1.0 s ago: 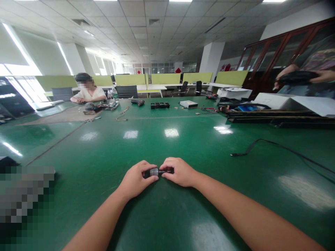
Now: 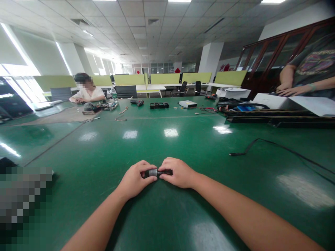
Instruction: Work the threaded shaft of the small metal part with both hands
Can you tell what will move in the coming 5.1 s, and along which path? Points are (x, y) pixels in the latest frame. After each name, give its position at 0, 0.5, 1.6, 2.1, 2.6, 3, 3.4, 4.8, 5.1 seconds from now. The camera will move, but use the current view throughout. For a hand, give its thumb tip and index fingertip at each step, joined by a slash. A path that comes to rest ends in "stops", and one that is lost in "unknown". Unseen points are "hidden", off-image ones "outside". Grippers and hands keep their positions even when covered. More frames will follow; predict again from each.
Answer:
right hand: (161, 177)/(157, 174) (161, 175)/(158, 174) (166, 176)/(162, 175) (164, 177)/(163, 174) (165, 176)/(164, 174) (165, 176)/(165, 174) (166, 175)/(165, 173) (170, 172)/(169, 170) (170, 173)/(158, 164)

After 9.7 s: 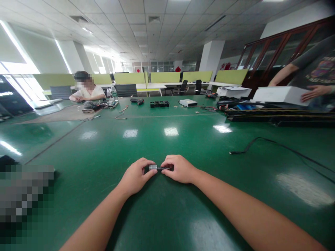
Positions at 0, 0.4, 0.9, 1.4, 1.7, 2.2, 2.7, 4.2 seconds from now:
right hand: (163, 172)/(161, 171) (164, 172)/(162, 170) (165, 171)/(164, 170) (166, 171)/(165, 170) (168, 171)/(167, 170) (173, 169)/(172, 169) (168, 171)/(166, 169) (163, 173)/(159, 169)

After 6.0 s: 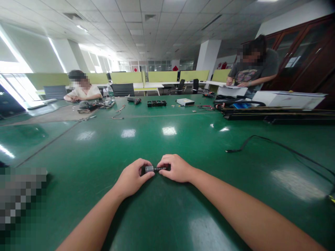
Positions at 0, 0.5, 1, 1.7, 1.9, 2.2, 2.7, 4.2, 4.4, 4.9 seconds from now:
right hand: (161, 172)/(158, 171) (160, 173)/(159, 171) (161, 173)/(160, 171) (164, 172)/(162, 171) (165, 172)/(163, 170) (167, 171)/(166, 169) (169, 170)/(168, 169) (164, 175)/(157, 169) (161, 176)/(156, 172) (159, 175)/(156, 173)

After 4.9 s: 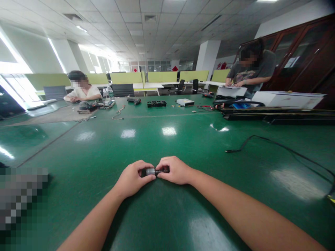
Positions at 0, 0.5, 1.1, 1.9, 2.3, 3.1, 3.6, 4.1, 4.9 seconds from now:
right hand: (160, 175)/(156, 173) (162, 176)/(158, 173) (162, 177)/(160, 174) (163, 176)/(162, 173) (164, 176)/(163, 174) (166, 175)/(165, 173) (171, 171)/(170, 170) (165, 175)/(155, 165) (161, 176)/(157, 172)

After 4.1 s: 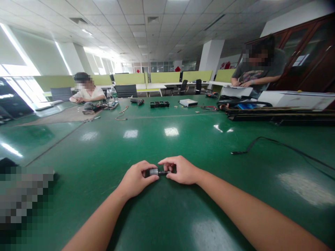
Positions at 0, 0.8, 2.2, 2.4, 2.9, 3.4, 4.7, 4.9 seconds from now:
right hand: (168, 176)/(159, 166) (164, 177)/(160, 172) (165, 177)/(162, 175) (165, 177)/(163, 174) (166, 177)/(165, 175) (166, 177)/(166, 174) (170, 174)/(168, 171) (167, 177)/(159, 165)

